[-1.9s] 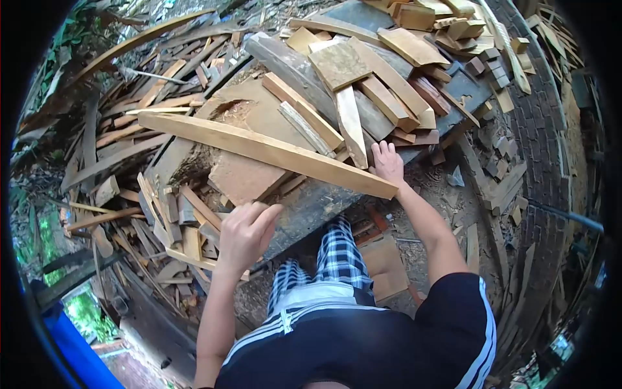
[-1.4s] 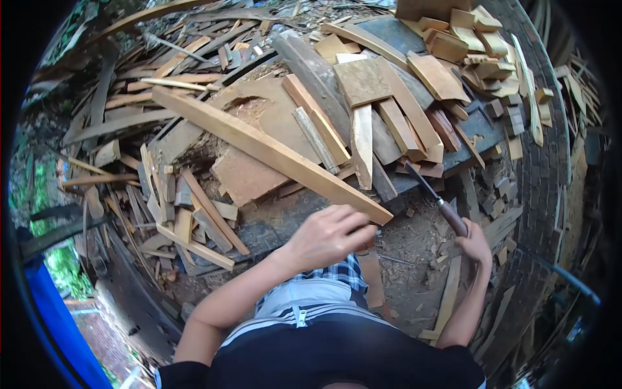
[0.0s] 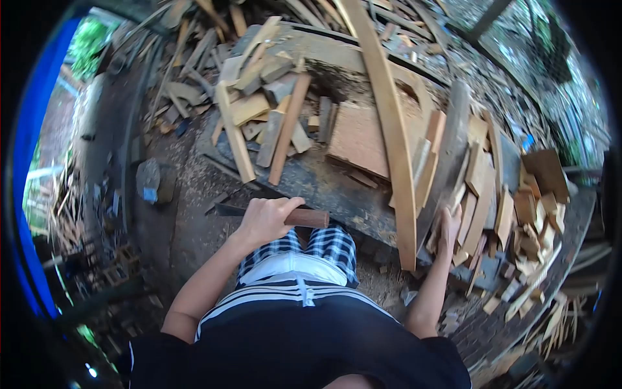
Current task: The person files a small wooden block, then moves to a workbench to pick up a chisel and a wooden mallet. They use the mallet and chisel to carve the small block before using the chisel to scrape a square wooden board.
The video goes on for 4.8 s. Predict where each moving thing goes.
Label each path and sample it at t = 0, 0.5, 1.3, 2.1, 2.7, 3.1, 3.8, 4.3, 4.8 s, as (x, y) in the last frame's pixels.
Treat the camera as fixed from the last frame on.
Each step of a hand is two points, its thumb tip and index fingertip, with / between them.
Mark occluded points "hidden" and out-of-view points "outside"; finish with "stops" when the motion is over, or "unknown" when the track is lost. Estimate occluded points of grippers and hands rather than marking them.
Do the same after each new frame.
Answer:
wide-bladed chisel knife with round wooden handle: (275, 215) (255, 223) (187, 266) (141, 297) (119, 295) (97, 290) (86, 275) (71, 261) (71, 239)
pale rectangular wooden stick: (270, 138) (270, 138) (275, 143) (121, 246) (109, 238) (92, 218) (88, 208) (96, 207) (82, 182)
left hand: (290, 223)/(301, 202) (272, 229)/(276, 207) (195, 258)/(185, 246) (140, 291)/(139, 293) (118, 289)/(119, 291) (95, 284)/(97, 285) (86, 270)/(87, 272) (72, 256)/(73, 258) (72, 236)/(72, 238)
right hand: (444, 207)/(458, 202) (433, 196)/(452, 187) (292, 145)/(282, 137) (123, 252)/(128, 244) (107, 241)/(113, 240) (91, 219)/(95, 220) (88, 205)/(90, 205) (95, 201)/(98, 203) (82, 182)/(84, 183)

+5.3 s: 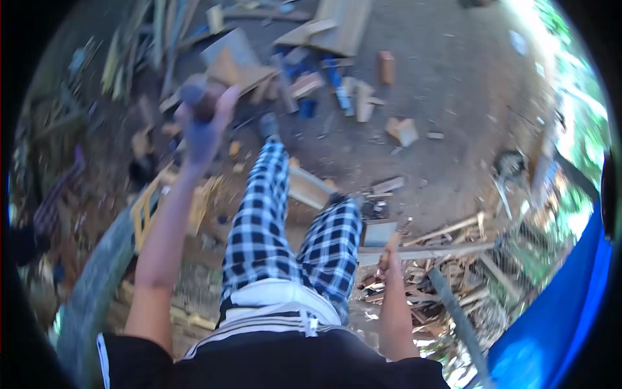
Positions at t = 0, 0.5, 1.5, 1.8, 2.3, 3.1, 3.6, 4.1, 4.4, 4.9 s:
wide-bladed chisel knife with round wooden handle: (199, 100) (275, 80) (319, 44) (271, 67) (271, 107) (310, 112) (341, 94) (342, 86) (337, 80) (331, 77)
pale rectangular wooden stick: (390, 251) (401, 117) (389, 115) stops
weathered grey wooden club (mallet): (388, 185) (388, 185) (388, 185) (391, 191) (392, 185) (377, 112) stops
left hand: (231, 95)/(221, 108) (296, 75)/(292, 82) (330, 40)/(330, 41) (280, 58)/(281, 54) (285, 99)/(278, 105) (330, 122)/(327, 106) (300, 99)/(299, 85) (301, 92)/(306, 84) stops
right hand: (389, 243)/(388, 245) (392, 124)/(405, 122) (386, 120)/(390, 115) (381, 190)/(387, 195) (382, 183)/(382, 184) (336, 128)/(345, 106) (327, 99)/(330, 95) (332, 84)/(333, 83) (325, 81)/(328, 80) (318, 81)/(321, 78)

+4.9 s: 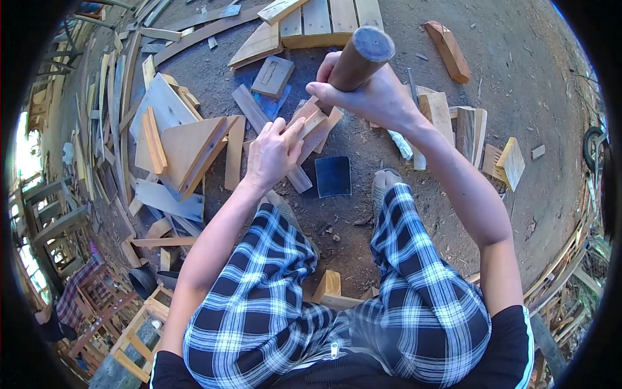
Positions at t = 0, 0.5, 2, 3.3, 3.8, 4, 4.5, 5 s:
wide-bladed chisel knife with round wooden handle: (348, 72) (369, 66) (385, 79) (387, 70) (409, 100) (431, 108) (429, 76) (371, 60)
small narrow wooden block: (307, 125) (307, 126) (306, 129) (296, 128) (295, 139) (298, 132) (298, 127) (304, 130)
left hand: (298, 143)/(302, 120) (298, 144)/(299, 122) (299, 143)/(301, 121) (291, 142)/(290, 123) (288, 151)/(290, 126) (297, 142)/(296, 125) (296, 139)/(296, 117) (303, 139)/(301, 121)
right hand: (311, 94)/(324, 86) (333, 79)/(342, 76) (355, 84)/(359, 84) (361, 75)/(361, 77) (433, 71)/(426, 79) (445, 70)/(436, 88) (407, 56)/(409, 61) (347, 81)/(357, 47)

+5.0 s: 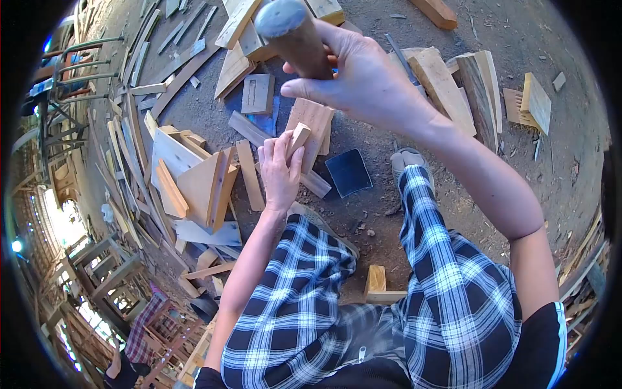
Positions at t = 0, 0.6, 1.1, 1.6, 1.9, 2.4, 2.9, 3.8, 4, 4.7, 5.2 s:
wide-bladed chisel knife with round wooden handle: (306, 53) (323, 65) (302, 67) (292, 69) (287, 63) (292, 58) (276, 76) (242, 93) (230, 83) (246, 117) (248, 108)
weathered grey wooden club (mallet): (476, 100) (476, 100) (476, 100) (476, 100) (476, 100) (476, 100) (476, 100) (476, 100) (478, 101) (460, 122) hidden
small narrow wooden block: (297, 139) (296, 138) (298, 135) (295, 134) (296, 134) (297, 135) (294, 137) (294, 156) stops
left hand: (299, 149)/(291, 131) (296, 150)/(290, 131) (298, 148)/(292, 129) (297, 148)/(291, 128) (298, 148)/(291, 129) (298, 148)/(291, 129) (298, 148)/(290, 129) (302, 66)/(288, 68) (287, 51)/(271, 68) (320, 113)/(288, 120) (300, 98)/(293, 93)
right hand: (289, 89)/(285, 47) (284, 96)/(305, 83) (266, 100)/(290, 85) (259, 101)/(283, 88) (255, 100)/(281, 86) (257, 93)/(281, 76) (250, 112)/(267, 92) (450, 92)/(461, 66) (474, 131)/(496, 112) (461, 158)/(484, 87) unknown

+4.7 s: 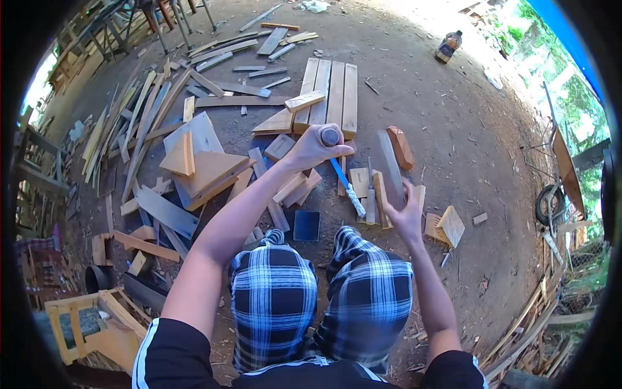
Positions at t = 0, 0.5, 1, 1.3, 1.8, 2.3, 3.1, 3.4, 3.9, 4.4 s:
wide-bladed chisel knife with round wooden handle: (329, 138) (324, 138) (309, 126) (338, 135) (312, 147) (305, 142) (366, 143) (364, 140) (367, 137) (342, 146)
weathered grey wooden club (mallet): (391, 170) (353, 109) (365, 172) (334, 197) stops
small narrow wooden block: (290, 188) (290, 188) (290, 188) (290, 188) (303, 195) (318, 220) (298, 184) (302, 176) (305, 173) (297, 180)
left hand: (353, 150)/(339, 149) (345, 146)/(341, 144) (331, 122)/(331, 120) (331, 149)/(325, 124) (305, 181)/(303, 160) (302, 222)/(317, 207) (294, 187)/(305, 183) (302, 181)/(298, 167) (301, 178)/(305, 164) (293, 186)/(297, 174)
right hand: (388, 204)/(406, 178) (361, 156)/(373, 107) (366, 189)/(373, 155) (341, 144)/(340, 130) (308, 168)/(304, 150) (302, 150)/(305, 143) (353, 137)/(357, 139) (348, 134)/(351, 138) (359, 129)/(360, 137) (321, 149)/(325, 146)

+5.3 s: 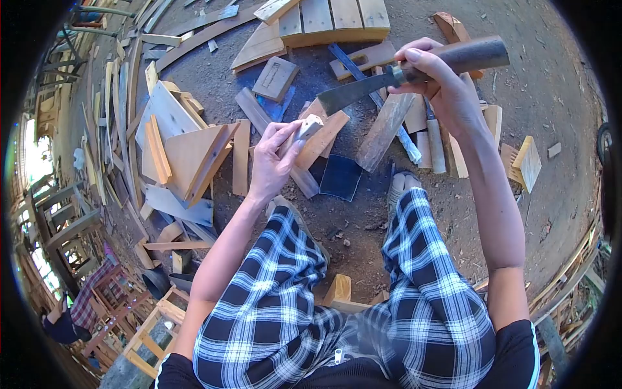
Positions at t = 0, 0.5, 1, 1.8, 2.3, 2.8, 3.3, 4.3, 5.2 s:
wide-bladed chisel knife with round wooden handle: (413, 73) (397, 90) (385, 98) (382, 102) (377, 104) (373, 101) (328, 68) (321, 109) (333, 103)
weathered grey wooden club (mallet): (385, 129) (385, 129) (385, 129) (385, 129) (385, 129) (385, 129) (385, 129) (391, 115) hidden
small narrow wooden block: (302, 133) (308, 130) (312, 128) (310, 128) (309, 128) (310, 127) (308, 134) hidden (287, 319)
left hand: (301, 142)/(302, 123) (304, 139)/(304, 116) (306, 143)/(307, 122) (307, 143)/(307, 122) (306, 142)/(308, 120) (306, 143)/(307, 122) (306, 136)/(297, 105) (392, 125)/(355, 116) (379, 142)/(371, 101)
right hand: (412, 58)/(397, 57) (367, 99)/(369, 92) (350, 114)/(354, 109) (343, 119)/(352, 113) (342, 119)/(349, 114) (334, 121)/(342, 113) (305, 111)/(316, 91) (377, 152)/(399, 142) (401, 326)/(535, 155)

